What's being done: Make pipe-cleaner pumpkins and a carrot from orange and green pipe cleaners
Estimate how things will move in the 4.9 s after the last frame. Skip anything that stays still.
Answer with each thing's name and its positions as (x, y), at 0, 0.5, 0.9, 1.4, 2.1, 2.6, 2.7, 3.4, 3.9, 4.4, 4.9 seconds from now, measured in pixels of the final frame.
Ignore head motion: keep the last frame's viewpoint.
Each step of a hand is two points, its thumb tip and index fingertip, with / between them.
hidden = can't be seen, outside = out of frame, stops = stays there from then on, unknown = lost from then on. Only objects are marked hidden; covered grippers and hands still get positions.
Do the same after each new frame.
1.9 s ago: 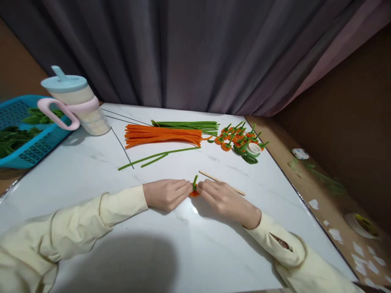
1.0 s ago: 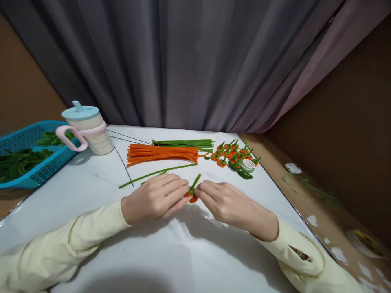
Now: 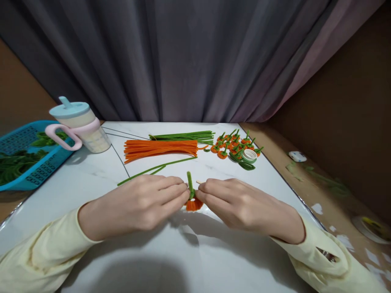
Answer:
orange pipe-cleaner pumpkin with green stem: (193, 201) (188, 184) (191, 192) (191, 195) (191, 194) (193, 187) (191, 188) (193, 190) (193, 177) stops
left hand: (180, 203)/(191, 204) (194, 192)/(196, 180) (188, 203)/(185, 185) (190, 205)/(192, 193) (189, 202)/(192, 193) (190, 193)/(200, 174) (189, 195)/(203, 176) (193, 186)/(196, 183) (193, 178)/(193, 174) (194, 177)/(190, 179) (193, 179)/(187, 183)
right hand: (206, 202)/(206, 207) (209, 208)/(198, 193) (207, 196)/(195, 188) (208, 201)/(196, 197) (219, 205)/(199, 197) (211, 186)/(203, 188) (211, 186)/(203, 189) (203, 189)/(196, 190) (199, 180)/(198, 179) (200, 182)/(196, 179) (202, 185)/(194, 180)

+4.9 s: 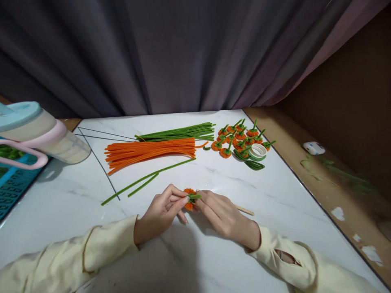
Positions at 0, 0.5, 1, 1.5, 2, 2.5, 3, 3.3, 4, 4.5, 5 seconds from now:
left hand: (190, 198)/(183, 200) (188, 200)/(182, 199) (185, 204)/(185, 202) (183, 202)/(177, 200) (184, 203)/(186, 200) (184, 204)/(186, 200) (180, 198)/(181, 209) (184, 196)/(184, 206) (186, 195)/(185, 202) (185, 195)/(183, 202) (190, 196)/(184, 204)
right hand: (203, 210)/(192, 203) (206, 214)/(195, 207) (204, 220)/(195, 214) (202, 203)/(198, 207) (196, 200)/(190, 202) (198, 200)/(193, 204) (201, 205)/(194, 204) (202, 211)/(190, 204) (199, 207)/(193, 210) (197, 201)/(193, 205) (204, 209)/(197, 214)

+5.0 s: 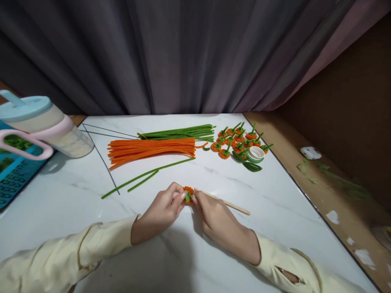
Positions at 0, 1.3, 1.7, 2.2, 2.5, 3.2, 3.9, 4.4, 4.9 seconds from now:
orange pipe-cleaner pumpkin with green stem: (189, 195) (191, 196) (192, 195) (191, 195) (193, 195) (194, 207) (196, 186) (198, 185) (197, 189)
left hand: (188, 192)/(182, 200) (190, 194)/(185, 203) (188, 196)/(186, 205) (186, 199)/(185, 206) (186, 188)/(182, 202) (184, 207)/(188, 210) (185, 192)/(188, 195) (190, 191)/(192, 190) (192, 193)/(192, 199)
right hand: (201, 206)/(195, 210) (192, 198)/(199, 215) (192, 196)/(202, 210) (192, 198)/(202, 210) (195, 195)/(203, 209) (204, 207)/(206, 215) (206, 190)/(207, 200) (203, 186)/(205, 198) (203, 193)/(204, 203)

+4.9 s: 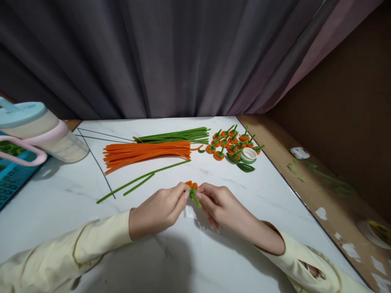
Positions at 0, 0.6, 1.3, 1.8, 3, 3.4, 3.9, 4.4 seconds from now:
orange pipe-cleaner pumpkin with green stem: (192, 190) (191, 193) (190, 193) (189, 193) (187, 202) (190, 204) (190, 208) (187, 204)
left hand: (187, 194)/(187, 200) (187, 193)/(184, 204) (188, 199)/(187, 206) (186, 197)/(186, 205) (185, 201)/(190, 202) (184, 208)/(194, 202) (184, 213)/(193, 212) (183, 204)/(187, 202)
right hand: (198, 194)/(199, 203) (196, 199)/(200, 211) (190, 199)/(197, 210) (196, 202)/(199, 214) (193, 206)/(191, 203) (193, 208)/(195, 211) (190, 209)/(198, 216) (194, 207)/(191, 203)

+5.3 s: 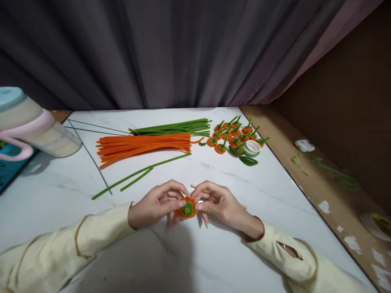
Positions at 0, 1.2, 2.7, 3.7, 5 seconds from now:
orange pipe-cleaner pumpkin with green stem: (188, 208) (191, 199) (188, 198) (187, 204) (192, 203)
left hand: (186, 202)/(186, 198) (187, 196)/(192, 191) (186, 191)/(183, 203) (188, 197)/(185, 198) (190, 207)/(190, 194)
right hand: (196, 206)/(194, 199) (195, 200)/(203, 199) (192, 206)/(184, 188) (197, 198)/(192, 196) (205, 197)/(201, 201)

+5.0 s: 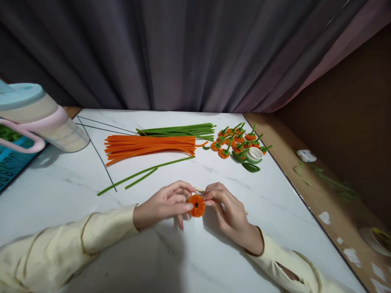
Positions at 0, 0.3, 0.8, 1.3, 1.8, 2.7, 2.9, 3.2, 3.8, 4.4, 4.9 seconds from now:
orange pipe-cleaner pumpkin with green stem: (196, 205) (199, 192) (194, 196) (194, 198) (196, 193) (197, 194) (197, 194) (197, 195) (199, 207) (202, 222) (203, 230)
left hand: (195, 209)/(194, 196) (190, 204)/(191, 192) (191, 204)/(196, 190) (190, 205)/(192, 192) (185, 199)/(190, 194) (186, 200)/(193, 198) (186, 199)/(193, 196) (185, 199)/(192, 198) (184, 201)/(193, 202) (186, 220)/(195, 220) (188, 227)/(193, 230)
right hand: (210, 199)/(206, 203) (211, 196)/(208, 200) (207, 198)/(203, 194) (199, 205)/(196, 191) (201, 199)/(198, 188) (199, 201)/(198, 189) (200, 201)/(199, 189) (199, 202)/(197, 190) (187, 229)/(196, 184) (185, 246)/(201, 219) (183, 242)/(198, 226)

